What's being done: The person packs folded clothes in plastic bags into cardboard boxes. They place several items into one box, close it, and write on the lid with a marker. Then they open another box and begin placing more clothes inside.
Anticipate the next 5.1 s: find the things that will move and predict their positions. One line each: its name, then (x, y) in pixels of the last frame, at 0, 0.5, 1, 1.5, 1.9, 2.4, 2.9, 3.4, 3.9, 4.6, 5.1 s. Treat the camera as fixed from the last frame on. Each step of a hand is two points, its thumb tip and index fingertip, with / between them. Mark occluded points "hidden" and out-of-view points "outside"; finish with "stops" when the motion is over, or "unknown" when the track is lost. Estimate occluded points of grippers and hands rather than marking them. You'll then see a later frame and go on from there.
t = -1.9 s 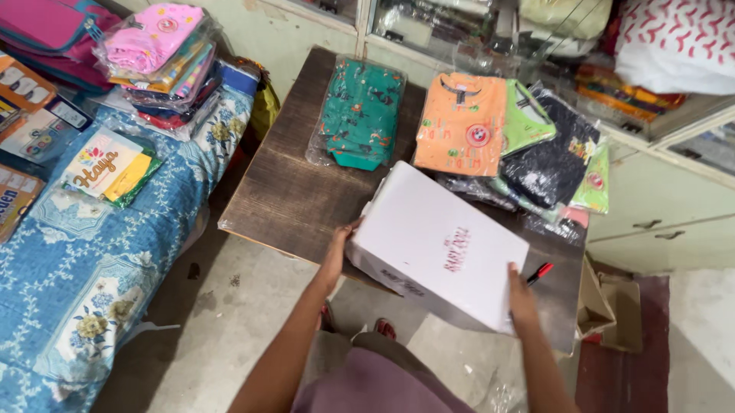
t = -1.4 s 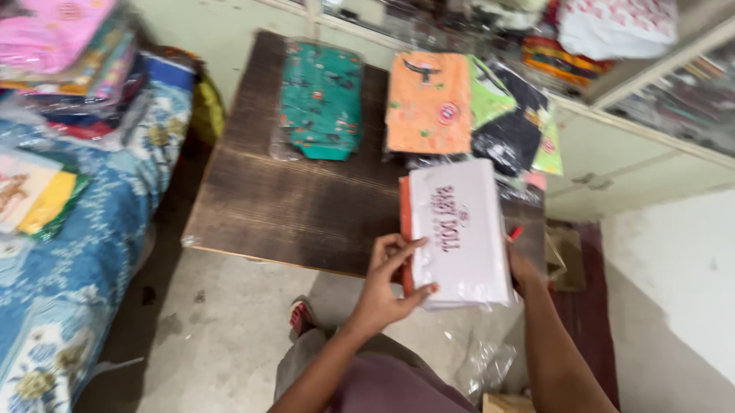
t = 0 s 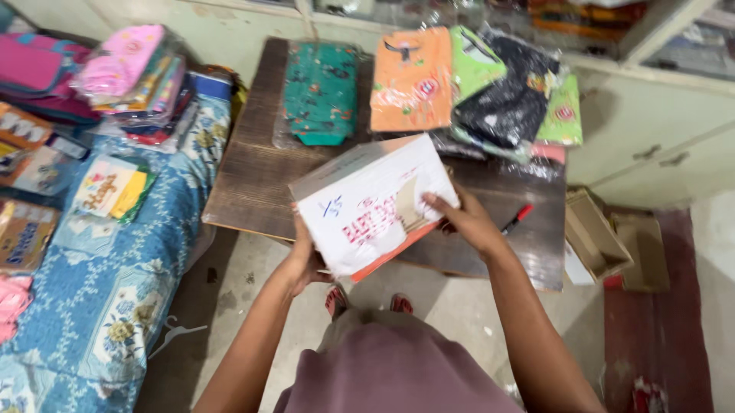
closed white Baby Doll box: (374, 206) (379, 200) (408, 218) (342, 215) (344, 211) (363, 159) (355, 145) (364, 160) (342, 160) (362, 165) (359, 162)
black and red marker: (516, 220) (516, 220) (516, 220) (516, 220) (516, 220) (516, 220) (516, 220) (516, 220) (516, 216) (459, 217) (458, 230)
left hand: (288, 211)/(338, 231) (306, 212)/(276, 197) (322, 223)/(321, 218) (252, 273)/(256, 298) (297, 233)/(317, 236) (291, 184)/(318, 216) (332, 199)/(323, 98) (340, 204)/(331, 115) (358, 195)/(318, 127) (351, 224)/(306, 119) (350, 226)/(334, 131)
right hand: (433, 201)/(437, 189) (439, 181)/(440, 167) (498, 197)/(471, 205) (411, 157)/(430, 147) (400, 214)/(395, 222) (413, 198)/(410, 170) (404, 187)/(418, 112) (417, 183)/(391, 95) (500, 212)/(528, 216) (451, 203)/(447, 214) (474, 212)/(448, 228)

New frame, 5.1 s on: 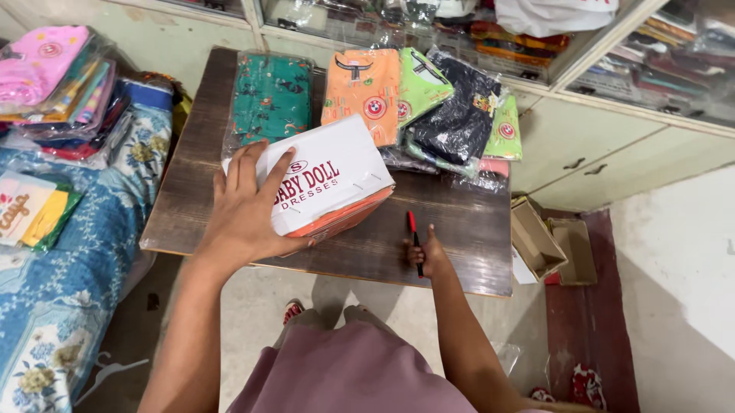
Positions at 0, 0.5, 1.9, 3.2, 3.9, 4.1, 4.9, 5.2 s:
closed white Baby Doll box: (316, 184) (328, 187) (320, 209) (325, 218) stops
black and red marker: (415, 243) (396, 215) (399, 207) (408, 218) (408, 219) (411, 219) (407, 214) (417, 215)
left hand: (308, 248)/(288, 151) (348, 241)/(305, 158) (358, 268)/(309, 178) (362, 277)/(313, 191) stops
right hand: (429, 224)/(405, 241) (486, 196)/(479, 189) (367, 190)/(379, 192) (372, 199)/(386, 200) (372, 202)/(386, 203) (375, 200)/(391, 201) (373, 196)/(385, 197) (381, 193)/(394, 196)

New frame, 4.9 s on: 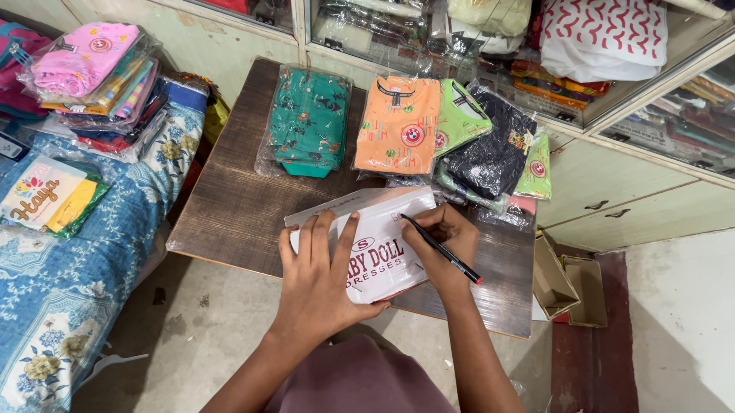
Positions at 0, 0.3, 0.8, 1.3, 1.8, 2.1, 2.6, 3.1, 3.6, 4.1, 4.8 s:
closed white Baby Doll box: (363, 244) (364, 245) (363, 243) (363, 242) (362, 242) (361, 242) (360, 241) (357, 235) (355, 223) (365, 235) (345, 236)
black and red marker: (441, 249) (452, 251) (446, 251) (443, 250) (445, 251) (445, 252) (438, 264) (447, 249) (444, 255) (469, 244) (426, 272)
left hand: (385, 307)/(350, 214) (388, 307)/(351, 216) (385, 307)/(349, 217) (385, 307)/(349, 218) (386, 306)/(348, 218) (386, 307)/(348, 217) (385, 304)/(345, 215) (379, 304)/(343, 209) (343, 283)/(340, 197) (411, 317)/(431, 267) (407, 286)/(400, 274)
right hand: (406, 225)/(419, 228) (414, 223)/(428, 228) (409, 227)/(423, 232) (407, 225)/(421, 229) (411, 223)/(425, 228) (410, 225)/(424, 230) (400, 239)/(414, 239) (412, 223)/(425, 226) (422, 229)/(427, 236) (448, 222)/(454, 232) (415, 259)/(435, 256)

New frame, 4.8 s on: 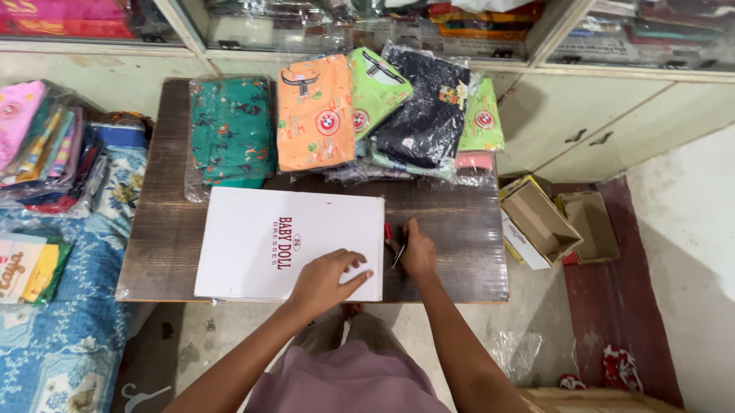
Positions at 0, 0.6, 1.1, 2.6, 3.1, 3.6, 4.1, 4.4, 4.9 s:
closed white Baby Doll box: (291, 244) (291, 244) (291, 244) (294, 249) (350, 314) (483, 394) (541, 352) (559, 346) (559, 346)
black and red marker: (400, 252) (401, 236) (378, 236) (425, 213) stops
left hand: (367, 278)/(361, 266) (345, 203)/(348, 193) (322, 200)/(329, 191) (223, 224)/(239, 228) (307, 246)/(314, 254) (544, 323)/(517, 312) (509, 350)/(505, 333) (503, 292)/(498, 293) (489, 278)/(483, 280)
right hand: (389, 241)/(408, 234) (390, 209)/(387, 205) (364, 231)/(362, 223) (369, 238)/(373, 239) (438, 356)/(422, 345) outside (526, 380)/(502, 359) (513, 364)/(487, 358) (533, 264)/(528, 276)

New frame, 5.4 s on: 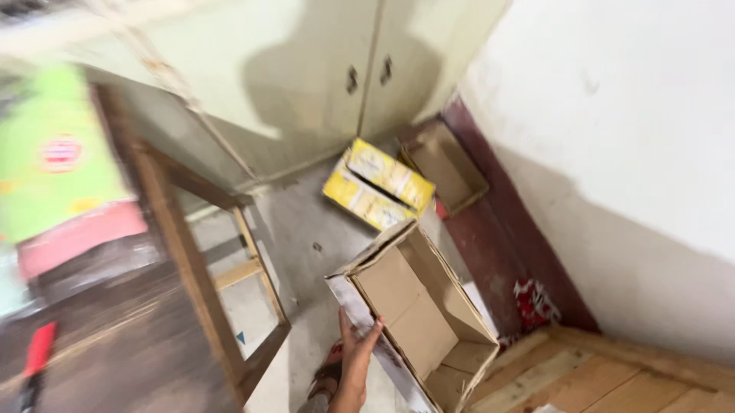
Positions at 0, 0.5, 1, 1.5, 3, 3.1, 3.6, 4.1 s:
white Baby Doll box lid: (408, 321) (138, 369) outside outside outside outside outside outside
brown cardboard box base: (421, 318) (155, 409) hidden hidden outside (27, 403) outside outside
left hand: (379, 319)/(344, 305) outside/(27, 397) outside outside outside outside outside outside
right hand: (441, 357)/(437, 367) (375, 350)/(405, 334) unknown

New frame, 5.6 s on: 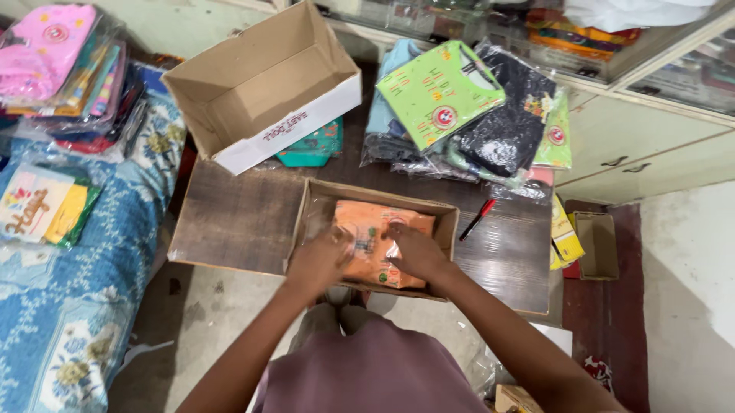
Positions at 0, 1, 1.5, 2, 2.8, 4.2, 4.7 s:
brown cardboard box base: (373, 239) (373, 239) (373, 239) (373, 239) (383, 251) (358, 245) (358, 245)
orange shirt in plastic bag: (382, 243) (391, 274) stops
light green shirt in plastic bag: (440, 94) (423, 220) (383, 252) (385, 249) (404, 250) (345, 242) (344, 241)
left hand: (343, 254)/(344, 241) (339, 237)/(330, 192) (345, 241)/(333, 226) (347, 235)/(340, 228) (377, 253)/(359, 212) (364, 267)/(351, 226) (364, 277)/(347, 234)
right hand: (387, 260)/(385, 235) (453, 226)/(438, 201) (392, 229)/(394, 218) (399, 224)/(398, 215) (450, 228)/(459, 214) (395, 273)/(394, 233) (489, 170)/(502, 162)

